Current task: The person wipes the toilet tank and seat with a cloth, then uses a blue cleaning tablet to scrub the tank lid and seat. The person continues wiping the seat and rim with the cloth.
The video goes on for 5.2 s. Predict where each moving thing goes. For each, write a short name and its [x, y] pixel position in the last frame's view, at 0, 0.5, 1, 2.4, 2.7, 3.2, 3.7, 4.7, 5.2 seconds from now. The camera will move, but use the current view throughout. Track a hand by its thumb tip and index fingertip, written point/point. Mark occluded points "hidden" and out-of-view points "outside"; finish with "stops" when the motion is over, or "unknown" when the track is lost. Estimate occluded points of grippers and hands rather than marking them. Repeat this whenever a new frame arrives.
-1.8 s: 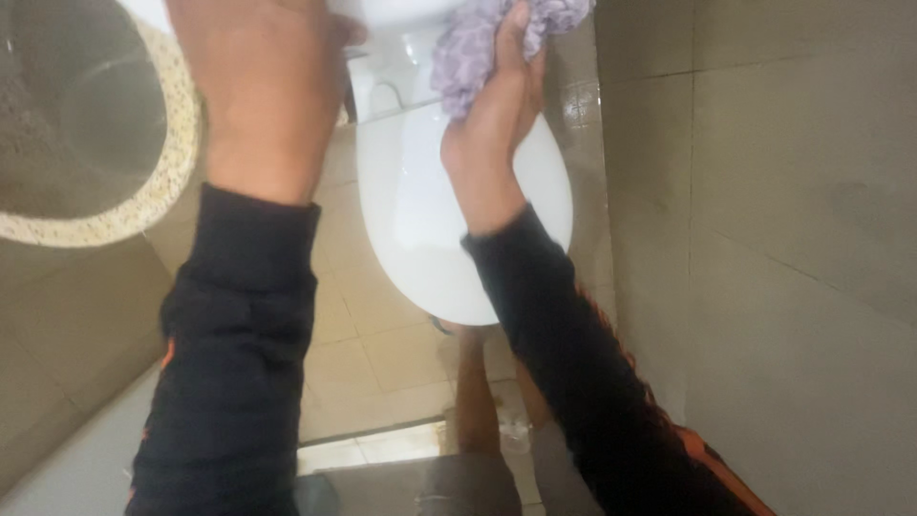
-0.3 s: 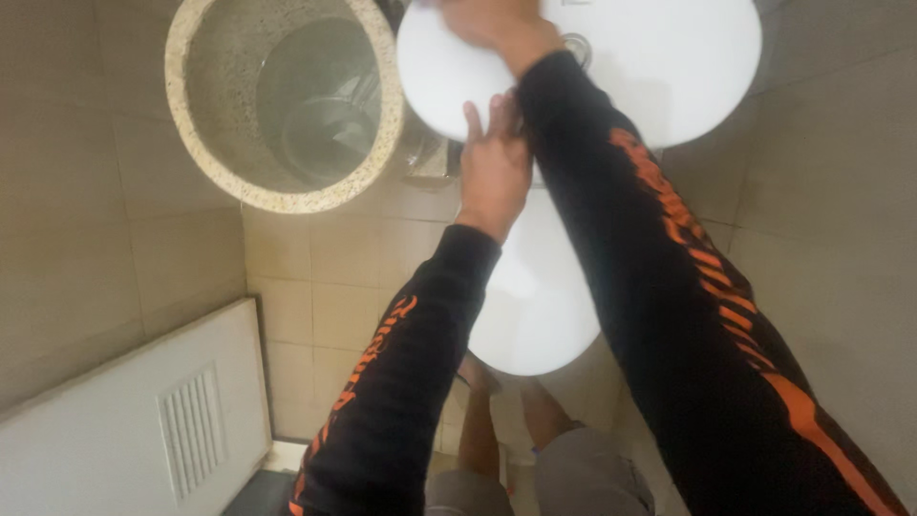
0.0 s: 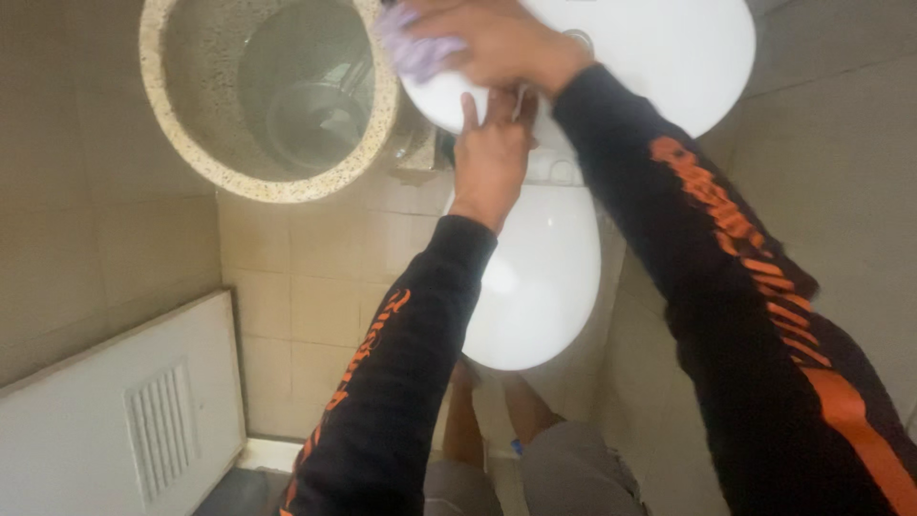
light purple patterned cloth: [417, 43] [652, 95] [666, 130] hidden hidden [642, 25] [445, 145] [473, 124] [488, 113]
left hand: [525, 138]/[527, 92] [523, 124]/[523, 92] [562, 121]/[553, 95] [593, 159]/[653, 72] [582, 161]/[649, 90] [616, 169]/[635, 121] [641, 177]/[617, 169] [484, 297]/[496, 280] [492, 242]/[502, 220]
right hand: [459, 63]/[420, 32] [619, 126]/[651, 83] [637, 148]/[666, 149] [772, 83]/[742, 80] [788, 37]/[773, 22] [646, 23]/[627, 28] [436, 133]/[436, 143] [473, 178]/[475, 169] [503, 119]/[493, 120]

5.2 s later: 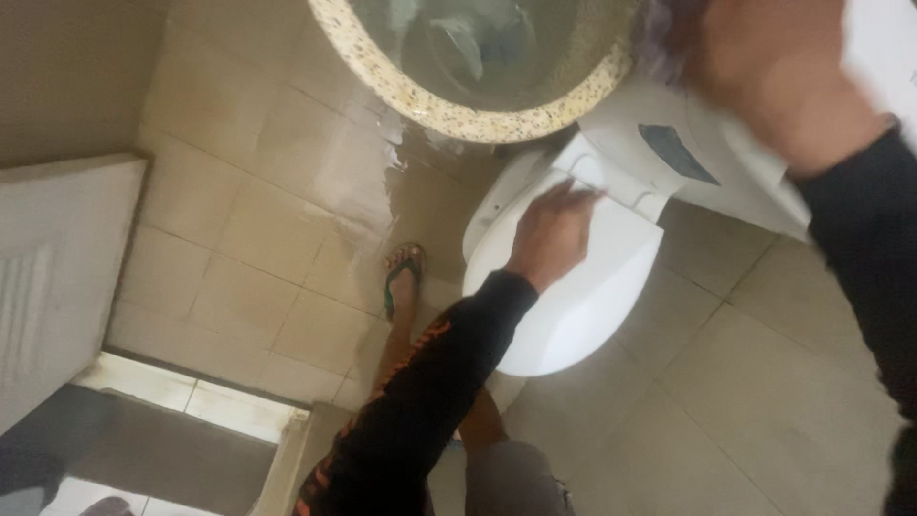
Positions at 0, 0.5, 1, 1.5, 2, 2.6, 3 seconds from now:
light purple patterned cloth: [661, 43] [659, 79] [657, 112] [581, 118] [619, 144] [680, 174] [704, 230]
left hand: [581, 207]/[601, 185] [654, 48]/[663, 36] [580, 142]/[597, 139] [569, 134]/[577, 124] [611, 160]/[599, 143] [663, 185]/[669, 178] [743, 236]/[778, 235]
right hand: [682, 60]/[657, 55] [667, 83]/[645, 76] [631, 177]/[625, 166] [614, 157]/[605, 150] [629, 169]/[626, 175] [700, 177]/[694, 170] [726, 243]/[708, 218]

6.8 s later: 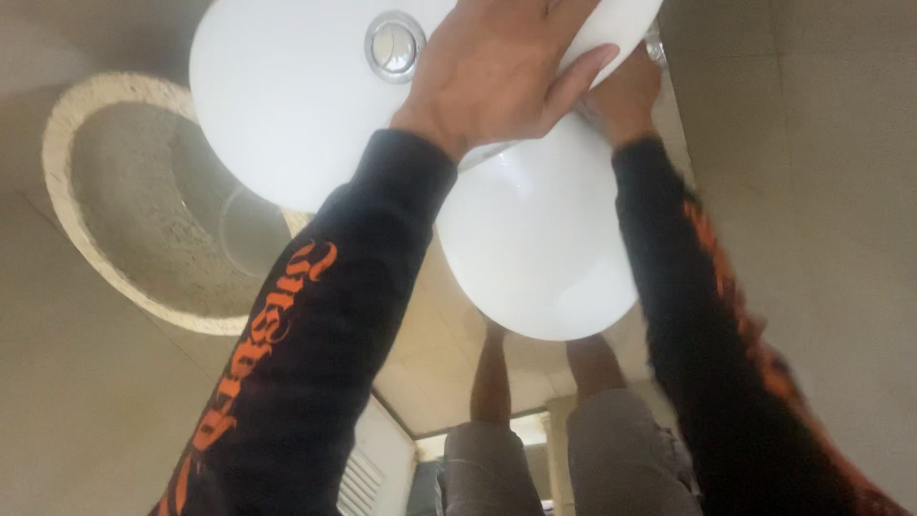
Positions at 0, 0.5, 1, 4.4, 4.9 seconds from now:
light purple patterned cloth: hidden [524, 178] hidden [469, 187] [493, 171]
right hand: [580, 101]/[584, 77] [551, 202]/[526, 205] [521, 200]/[513, 168] [498, 161]/[502, 156] [549, 169]/[554, 154]

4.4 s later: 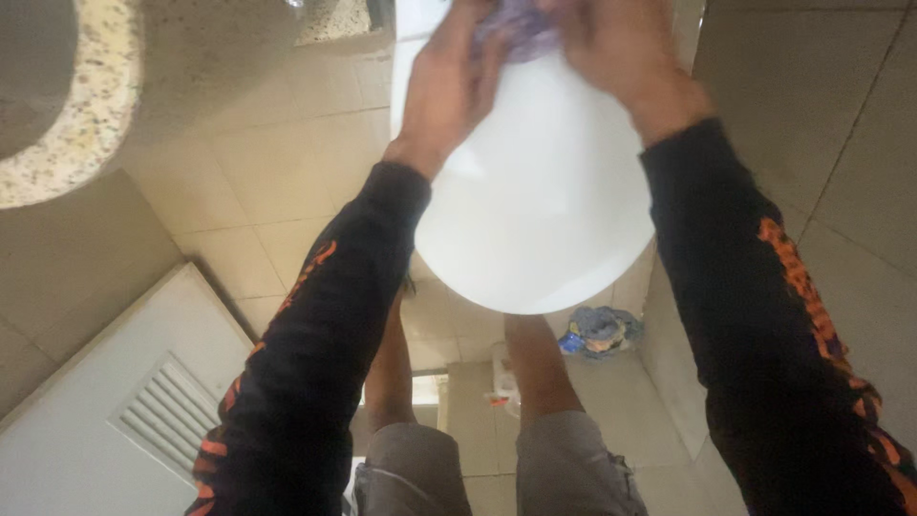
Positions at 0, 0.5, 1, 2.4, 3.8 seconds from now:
light purple patterned cloth: [519, 29] [552, 25] [581, 22] [492, 209] hidden
right hand: [569, 10]/[572, 9] [615, 62]/[630, 43] [605, 48]/[634, 4] [503, 274]/[497, 232] [620, 32]/[641, 13]

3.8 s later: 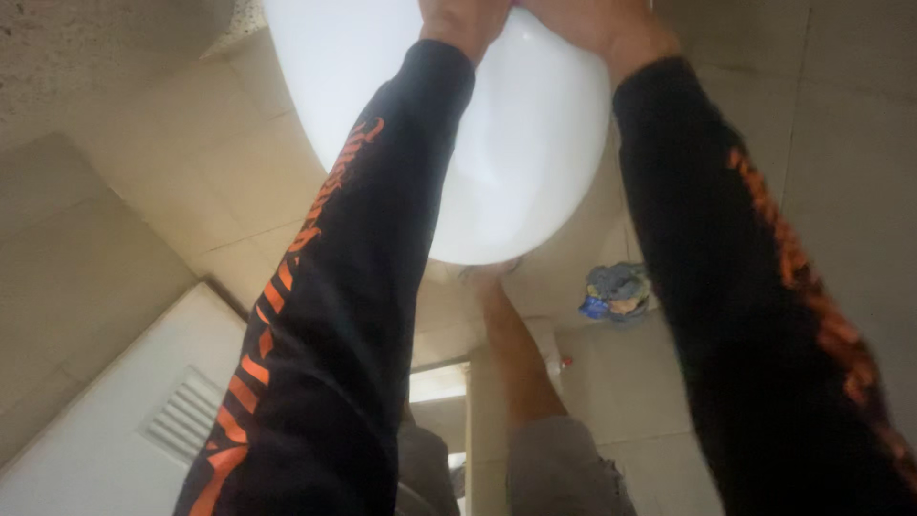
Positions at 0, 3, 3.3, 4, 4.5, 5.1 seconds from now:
light purple patterned cloth: hidden hidden [472, 92] [365, 136] [504, 190] [571, 290]
right hand: [532, 11]/outside [516, 112]/[524, 95] [588, 126]/[601, 111] [367, 200]/[363, 158] [491, 244]/[515, 206] [623, 269]/[603, 245]

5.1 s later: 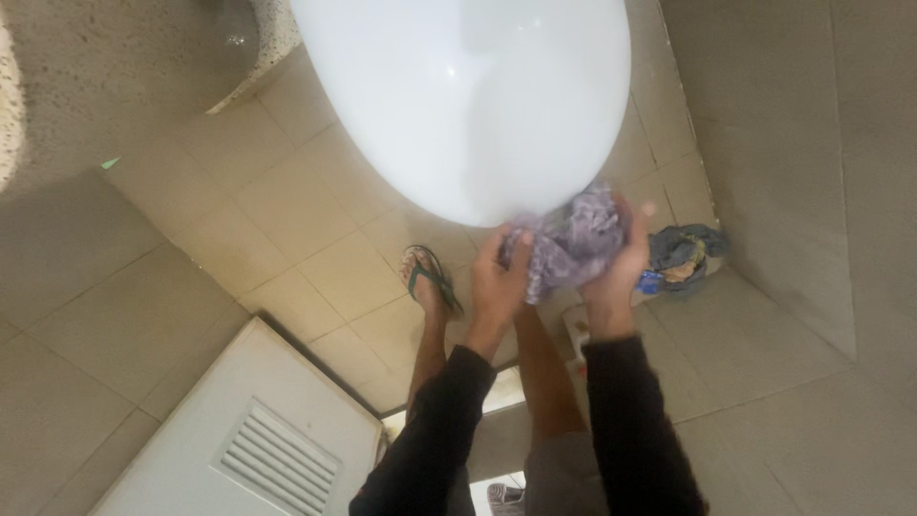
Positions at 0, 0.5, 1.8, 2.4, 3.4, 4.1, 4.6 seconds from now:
light purple patterned cloth: [573, 241] [568, 77] outside outside outside [500, 52] hidden
left hand: [527, 236]/[523, 228] [469, 126]/[363, 69] [472, 115]/[376, 50] [478, 137]/[385, 52] [482, 126]/[396, 64] [471, 113]/[489, 58] unknown
right hand: [627, 209]/[606, 188] [508, 102]/[562, 40] outside outside [446, 66]/outside [593, 135]/[596, 115] [653, 318]/[657, 313]

